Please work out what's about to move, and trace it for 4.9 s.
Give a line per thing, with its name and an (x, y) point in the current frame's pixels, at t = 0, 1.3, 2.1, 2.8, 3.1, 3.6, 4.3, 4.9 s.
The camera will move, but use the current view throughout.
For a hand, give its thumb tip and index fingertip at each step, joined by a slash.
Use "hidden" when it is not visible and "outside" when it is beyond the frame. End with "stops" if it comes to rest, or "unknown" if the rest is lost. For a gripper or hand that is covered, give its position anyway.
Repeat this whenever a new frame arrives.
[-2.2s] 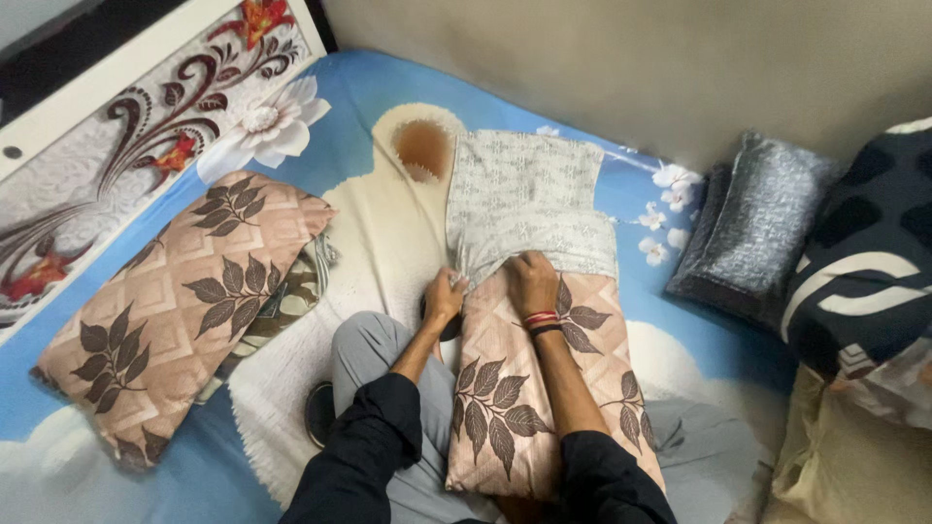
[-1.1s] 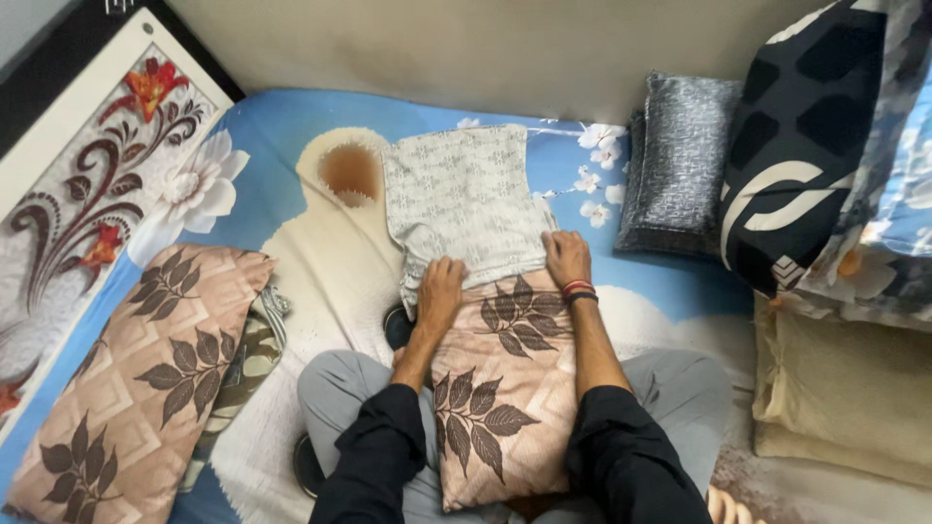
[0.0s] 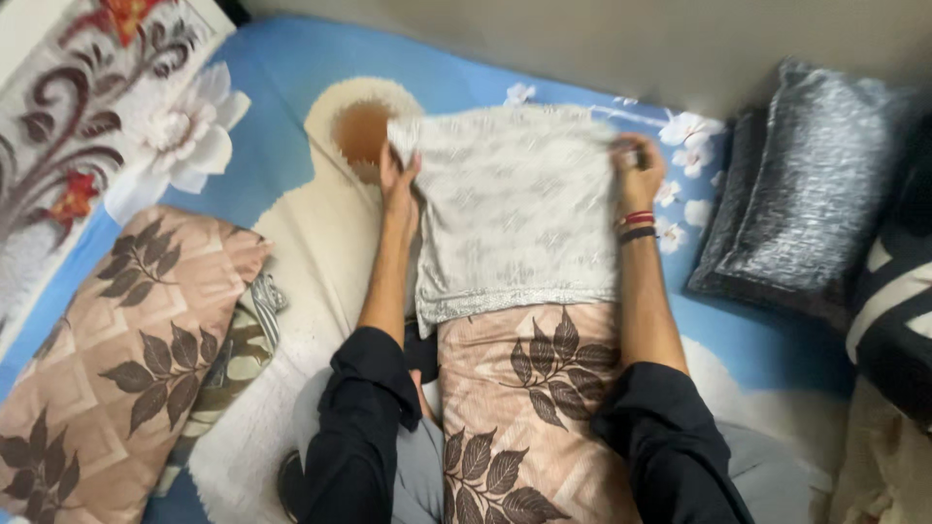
peach leaf-print pillow: (527, 400) (531, 429) (527, 430) (528, 429) (529, 424) (558, 431) (557, 458) (537, 462)
elephant-print pillowcase with white patterned back: (514, 211) (501, 239) (505, 238) (502, 245) (491, 240) (508, 253) (535, 269) (531, 271)
left hand: (421, 162)/(397, 140) (453, 301)/(452, 290) (454, 303)/(452, 303) (455, 303)/(446, 299) (442, 304)/(402, 296) (561, 347)/(559, 326) (576, 348)/(580, 341) (512, 382)/(503, 359)
right hand: (614, 152)/(623, 138) (597, 283)/(600, 280) (592, 271)/(597, 279) (569, 300)/(581, 272) (587, 310)/(612, 272) (621, 330)/(629, 324) (638, 355)/(650, 345) (600, 357)/(607, 356)

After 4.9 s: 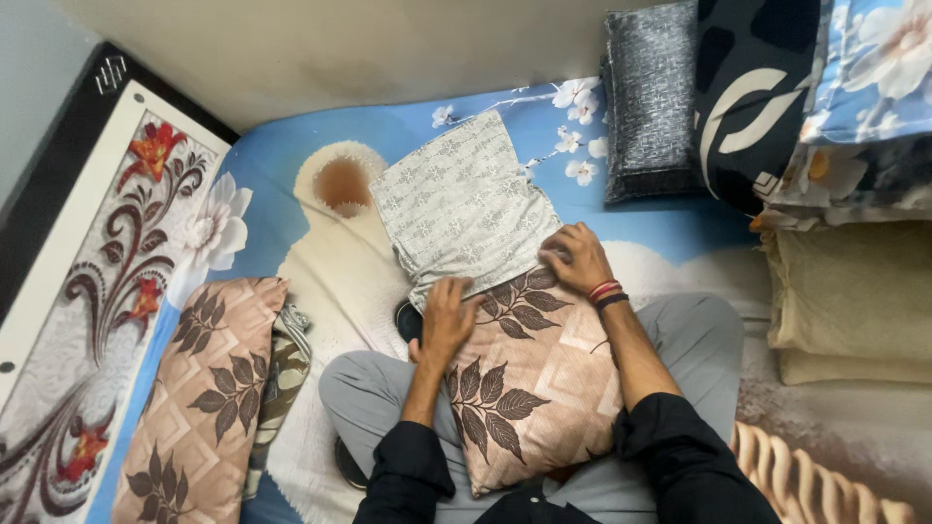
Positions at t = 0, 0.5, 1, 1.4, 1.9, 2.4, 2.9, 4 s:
peach leaf-print pillow: (527, 364) (521, 355) (528, 348) (534, 352) (532, 354) (538, 351) (526, 356) (561, 301)
elephant-print pillowcase with white patterned back: (465, 207) (456, 199) (444, 211) (451, 210) (436, 220) (441, 214) (445, 214) (441, 199)
left hand: (481, 298)/(470, 285) (414, 299)/(414, 289) (403, 318)/(405, 305) (416, 312)/(414, 304) (416, 320)/(401, 295) (435, 310)/(436, 299) (427, 290)/(412, 281) (486, 248)/(490, 227)
right hand: (541, 255)/(548, 254) (460, 297)/(457, 287) (459, 316)/(448, 301) (451, 309)/(456, 306) (440, 316)/(441, 298) (460, 292)/(476, 293) (515, 232)/(533, 247) (601, 244)/(612, 234)

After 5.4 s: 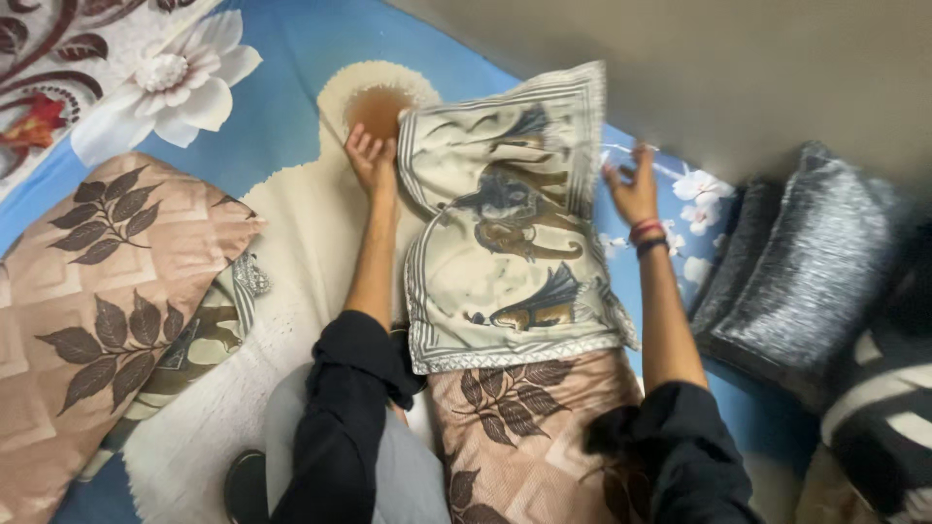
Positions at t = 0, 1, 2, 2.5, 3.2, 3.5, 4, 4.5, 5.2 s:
peach leaf-print pillow: (532, 429) (533, 465) (532, 456) (513, 476) (506, 494) (501, 500) (503, 478) (504, 479) outside
elephant-print pillowcase with white patterned back: (507, 230) (493, 297) (498, 272) (532, 309) (528, 324) (524, 333) (519, 316) (524, 322) (548, 374)
left hand: (394, 146)/(363, 134) (457, 417)/(440, 391) (453, 348)/(422, 331) (452, 366)/(432, 355) (456, 373)/(451, 376) (439, 363)/(436, 356) (427, 352)/(426, 351) (439, 347)/(432, 342) (543, 498)/(558, 487)
right hand: (607, 165)/(639, 140) (510, 401)/(522, 390) (595, 368)/(607, 353) (626, 428)/(627, 444) (593, 394)/(595, 391) (609, 401)/(611, 395) (598, 387)/(604, 402) (616, 386)/(617, 386) (643, 491)/(642, 479)

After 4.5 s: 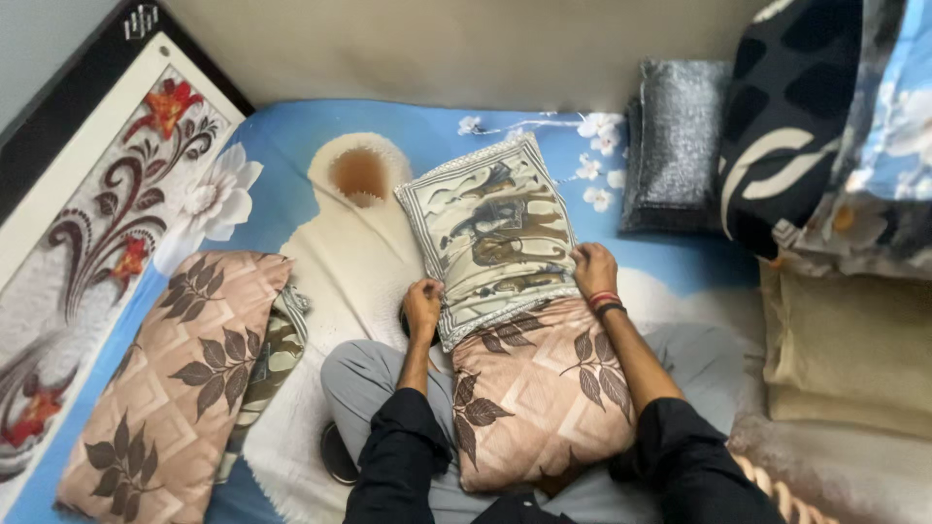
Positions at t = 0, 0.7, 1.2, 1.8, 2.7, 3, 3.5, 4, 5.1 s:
peach leaf-print pillow: (536, 378) (562, 396) (570, 402) (540, 355) (515, 294) (499, 319) (472, 337) (488, 321) (542, 311)
elephant-print pillowcase with white patterned back: (492, 236) (508, 243) (513, 242) (499, 227) (508, 186) (497, 193) (476, 209) (475, 198) (513, 198)
left hand: (441, 283)/(436, 284) (540, 330)/(548, 319) (600, 326)/(587, 318) (482, 255)/(448, 234) (440, 240)/(439, 245) (451, 248)/(445, 256) (468, 268)/(456, 256) (493, 275)/(480, 267) (515, 276)/(504, 271)
right hand: (575, 251)/(576, 252) (609, 298)/(607, 292) (600, 291)/(604, 302) (571, 260)/(579, 251) (553, 234)/(561, 231) (474, 281)/(478, 276) (482, 277)/(487, 265) (525, 244)/(528, 242) (571, 229)/(580, 235)

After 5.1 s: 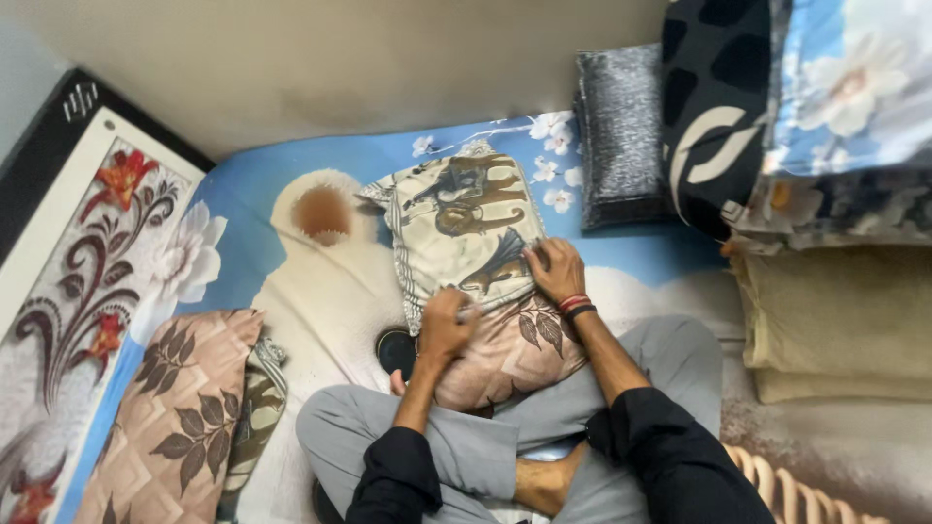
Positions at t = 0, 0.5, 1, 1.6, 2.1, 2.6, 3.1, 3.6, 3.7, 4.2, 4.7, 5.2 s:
peach leaf-print pillow: (502, 346) (484, 350) (485, 350) (477, 334) (460, 313) (460, 313) (466, 321) (475, 363) (482, 362) (495, 366) (501, 367) (459, 348)
elephant-print pillowcase with white patterned back: (463, 230) (457, 232) (472, 208) (466, 217) (467, 216) (453, 195) (447, 183) (455, 215) (456, 220) (479, 231) (478, 238) (449, 223)
left hand: (478, 309)/(467, 304) (414, 280)/(396, 281) (503, 269)/(495, 240) (418, 252)/(400, 261) (395, 141)/(384, 137) (397, 125)/(372, 113) (417, 238)/(413, 231) (442, 305)/(434, 306) (440, 307)/(429, 300) (417, 302)/(414, 300) (411, 300)/(399, 300) (411, 299)/(400, 296)
right hand: (527, 251)/(539, 253) (495, 269)/(526, 237) (577, 227)/(566, 235) (510, 154)/(531, 146) (509, 109)/(500, 95) (503, 127)/(498, 97) (477, 230)/(481, 226) (482, 304)/(487, 301) (511, 289)/(511, 286) (545, 294)/(550, 296) (441, 436)/(423, 369) (464, 323)/(459, 295)

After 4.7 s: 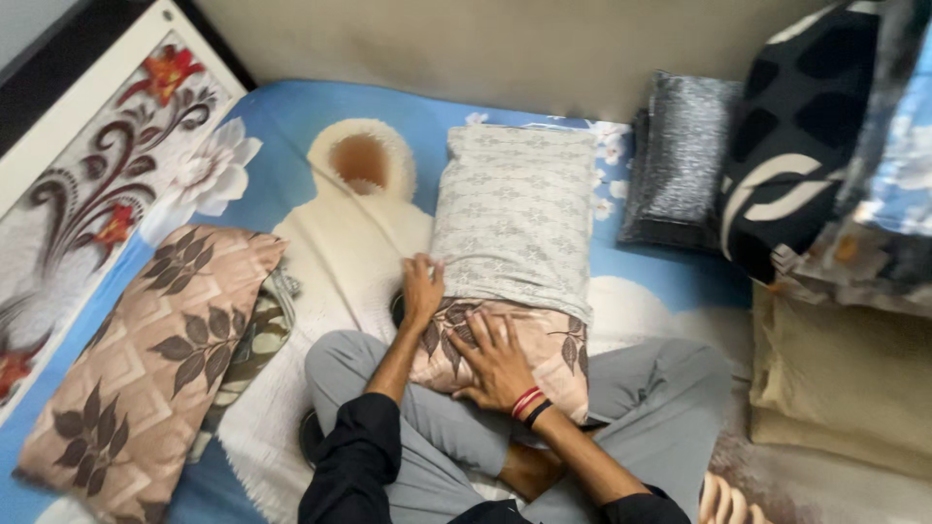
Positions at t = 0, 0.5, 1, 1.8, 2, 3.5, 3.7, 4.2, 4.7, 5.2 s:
peach leaf-print pillow: (517, 344) (486, 316) (506, 317) (533, 329) (514, 320) (500, 314) (491, 329) (492, 330) (504, 318) (507, 306)
elephant-print pillowcase with white patterned back: (517, 218) (502, 195) (512, 196) (538, 200) (529, 199) (504, 198) (497, 208) (498, 205) (506, 201) (499, 195)
left hand: (439, 263)/(427, 260) (446, 260)/(434, 255) (482, 270)/(472, 273) (585, 259)/(575, 258) (578, 263)/(571, 263) (437, 246)/(436, 253) (442, 245)/(435, 234) (440, 246)/(440, 252) (448, 255)/(445, 258) (451, 166)/(446, 156)
right hand: (451, 394)/(448, 327) (494, 293)/(496, 266) (535, 260)/(544, 265) (591, 248)/(592, 253) (578, 243)/(579, 261) (554, 240)/(565, 258) (528, 258)/(533, 255) (520, 253)/(531, 268) (503, 259)/(505, 256) (552, 155)/(557, 154)

